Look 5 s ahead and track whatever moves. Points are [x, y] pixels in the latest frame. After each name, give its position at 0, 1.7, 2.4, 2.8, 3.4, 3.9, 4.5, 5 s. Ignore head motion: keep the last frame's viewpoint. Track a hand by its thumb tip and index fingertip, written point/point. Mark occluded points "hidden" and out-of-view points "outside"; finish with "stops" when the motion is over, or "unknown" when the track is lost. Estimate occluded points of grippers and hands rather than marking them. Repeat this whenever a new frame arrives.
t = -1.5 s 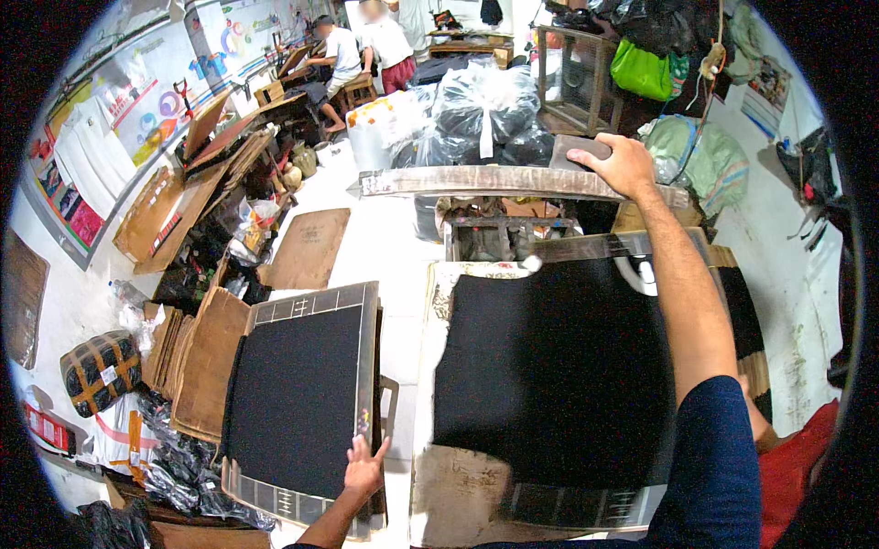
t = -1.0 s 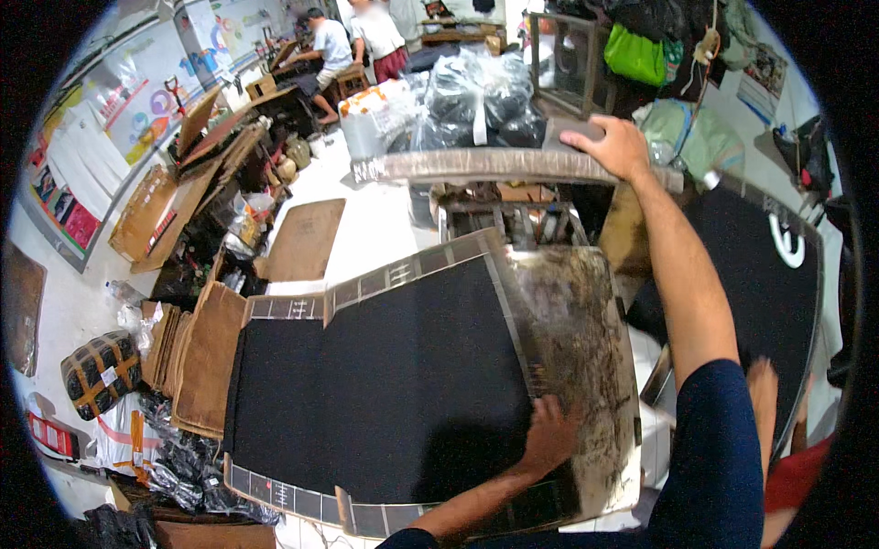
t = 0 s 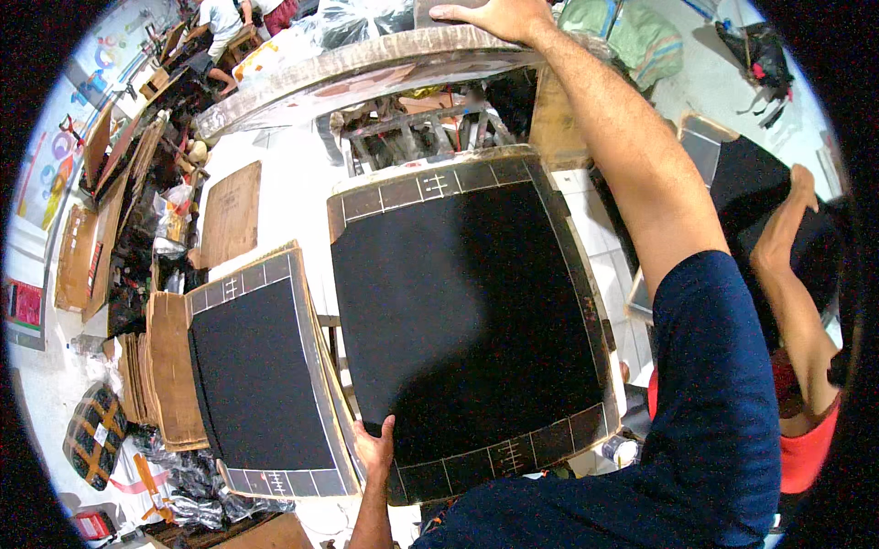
wooden screen printing frame: [398, 71] [398, 79] [432, 201] [421, 203] [422, 207] [425, 204] [433, 200] [432, 201]
wooden squeegee: [460, 12] hidden [495, 233] [464, 176] [480, 208] [482, 211] [494, 238] [494, 231]
left hand: [392, 416]/[355, 420] [368, 322]/[318, 310] [361, 299]/[378, 305] [427, 304]/[382, 282] [421, 308]/[384, 283] [419, 307]/[383, 281] [412, 299]/[385, 281] [412, 299]/[387, 280]
right hand: [437, 14]/outside [433, 25]/[470, 10] [479, 246]/[487, 230] [457, 188]/[462, 171] [482, 212]/[473, 197] [484, 215]/[476, 202] [499, 236]/[491, 231] [503, 235]/[493, 220]

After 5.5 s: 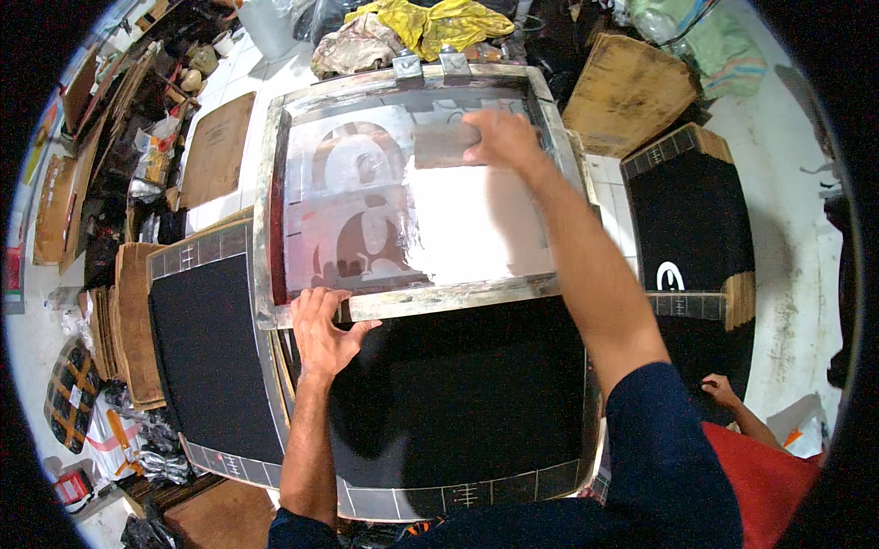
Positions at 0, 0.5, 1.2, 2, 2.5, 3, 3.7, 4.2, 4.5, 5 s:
wooden screen printing frame: [409, 189] [428, 193] [356, 5] outside outside [343, 3] [348, 0] outside outside [330, 5]
wooden squeegee: [467, 143] [502, 275] outside outside outside outside outside hidden hidden hidden
board with black fabric: [217, 357] [217, 357] [220, 354] [218, 360] [261, 340] [341, 345] [437, 338] stops
left hand: [377, 321]/[348, 296] [369, 324]/[335, 294] [285, 399]/[265, 386] [298, 432]/[298, 404] [403, 355]/[411, 314] [315, 400]/[290, 385] [331, 415]/[309, 412] [337, 415]/[314, 417] [333, 415]/[312, 416] [330, 412]/[301, 410]
right hand: [470, 158]/[468, 130] [493, 290]/[505, 269] outside outside outside outside outside outside unknown

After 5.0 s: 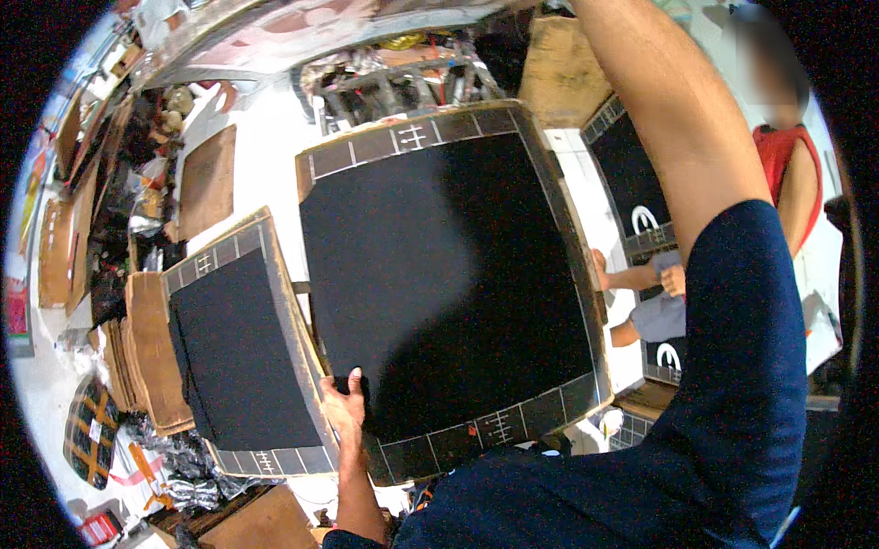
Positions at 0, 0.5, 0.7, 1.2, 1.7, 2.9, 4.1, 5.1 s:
wooden screen printing frame: [336, 25] [314, 27] [357, 26] [414, 151] [402, 169] [411, 168] [402, 171] [404, 164]
wooden squeegee: hidden hidden hidden [480, 185] [442, 127] [481, 202] [442, 124] [484, 202]
left hand: [357, 369]/[329, 378] [350, 359]/[321, 367] [311, 277]/[284, 270] [301, 275]/[320, 283] [303, 279]/[286, 294] [308, 274]/[282, 291] [351, 280]/[277, 293] [352, 279]/[279, 291]
right hand: outside outside outside [460, 200]/[471, 179] [432, 133]/[438, 116] [485, 212]/[478, 197] [451, 133]/[449, 113] [503, 206]/[487, 190]

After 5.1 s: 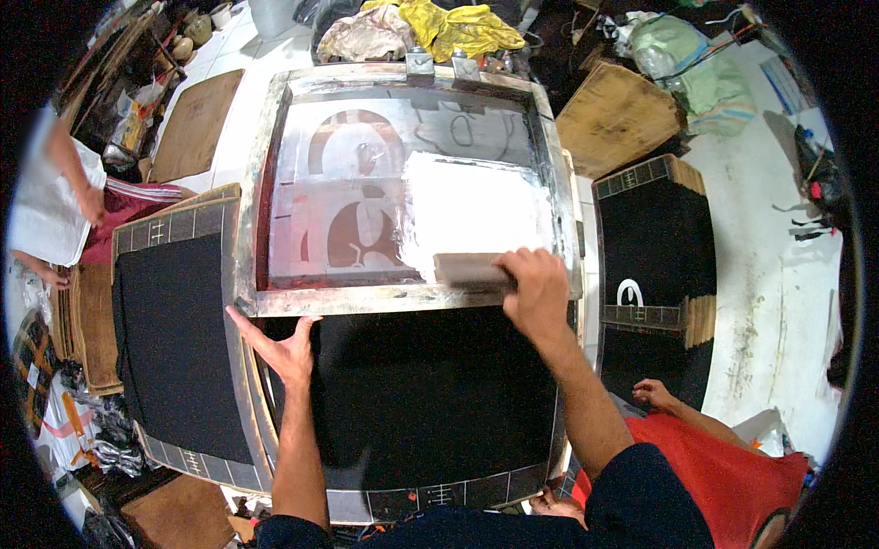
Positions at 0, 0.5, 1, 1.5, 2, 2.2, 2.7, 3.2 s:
wooden screen printing frame: [409, 188] [392, 161] outside [410, 30] outside outside outside outside
wooden squeegee: [492, 269] [554, 219] outside hidden hidden hidden hidden hidden
board with black fabric: [181, 343] [181, 343] [184, 346] [183, 347] [274, 327] [338, 347] [359, 321] [418, 330]
left hand: [314, 313]/[227, 308] [286, 271]/[155, 274] [267, 414]/[243, 398] [246, 435]/[239, 390] [414, 384]/[415, 326] [457, 421]/[451, 390] [246, 414]/[223, 415] [314, 428]/[279, 422]
right hand: [512, 279]/[500, 258] [520, 229]/[573, 190] outside outside outside outside outside outside

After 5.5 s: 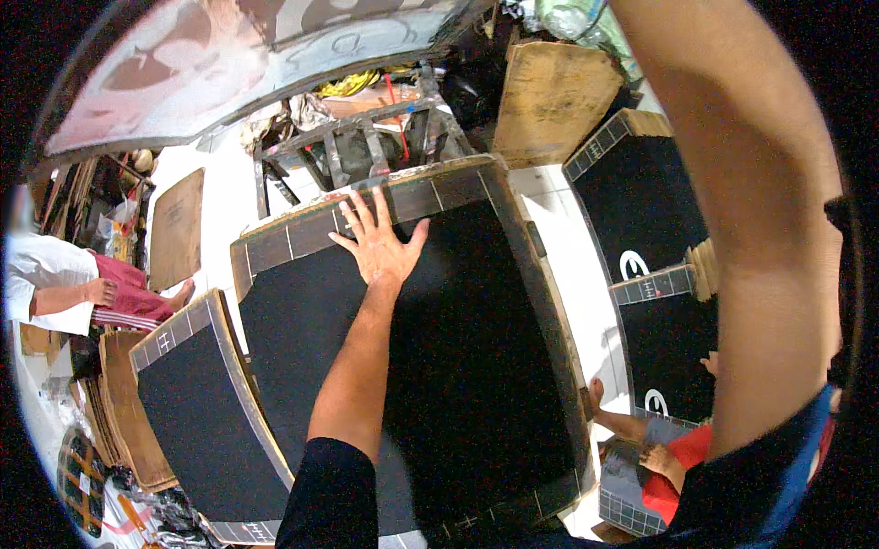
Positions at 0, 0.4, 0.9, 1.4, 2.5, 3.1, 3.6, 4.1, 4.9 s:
wooden screen printing frame: [254, 48] [353, 206] [369, 242] [284, 228] [364, 252] [364, 245] [359, 248] [337, 250] [289, 235]
wooden squeegee: hidden [447, 224] [446, 318] stops
board with black fabric: [405, 360] [468, 393] stops
small clear spray bottle with purple top: hidden hidden hidden hidden [605, 300] [600, 288] [603, 307] [569, 297] hidden
left hand: [423, 223]/[372, 190] [270, 358]/[282, 302] [311, 366]/[324, 356] [285, 375]/[271, 373] [300, 389]/[310, 389] [309, 381]/[317, 373] [303, 386]/[315, 378] [290, 394]/[292, 383] [279, 393]/[258, 394]
right hand: outside [393, 254]/[447, 200] [585, 290]/[591, 282] [496, 336]/[495, 337] [592, 308]/[583, 295] [582, 288]/[580, 286] [585, 315]/[584, 301] [561, 299]/[563, 292] [428, 320]/[427, 304]

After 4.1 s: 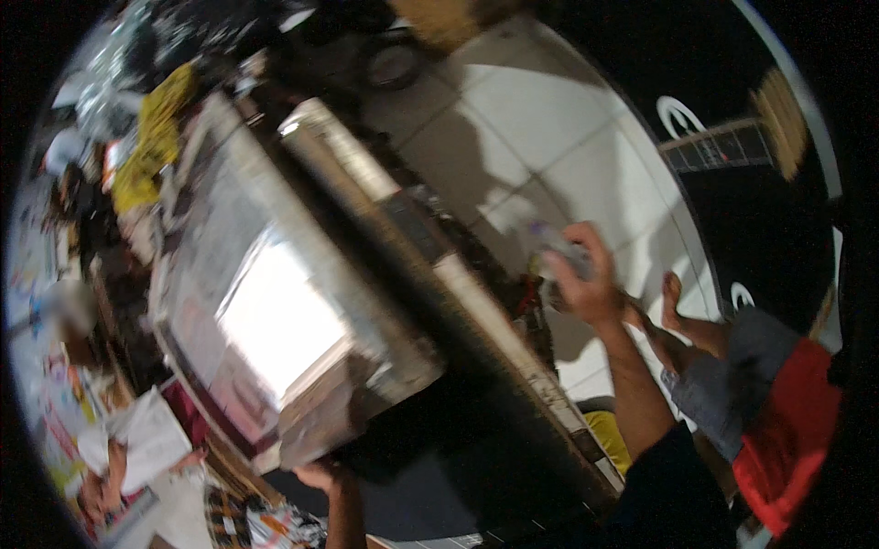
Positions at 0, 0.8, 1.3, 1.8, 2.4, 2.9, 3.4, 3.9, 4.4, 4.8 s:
wooden screen printing frame: [268, 295] [222, 310] [275, 286] [272, 292] [273, 302] stops
wooden squeegee: [324, 414] [324, 414] [324, 414] [323, 402] [294, 327] [310, 358] [258, 275] [284, 322] [273, 296] [265, 299]
left hand: [285, 451]/[290, 434] [279, 451]/[272, 449] [294, 440]/[293, 436] [298, 422]/[324, 407] [348, 426]/[301, 416] [347, 429]/[299, 419] [352, 431]/[298, 424] unknown
right hand: [546, 260]/[552, 241] [421, 288]/[417, 265] [502, 258]/[508, 240] [339, 421]/[305, 401] [312, 335]/[285, 321] [321, 365]/[302, 342] [269, 282]/[247, 264] [298, 316]/[277, 314] [288, 298]/[264, 291] [278, 300]/[254, 290]

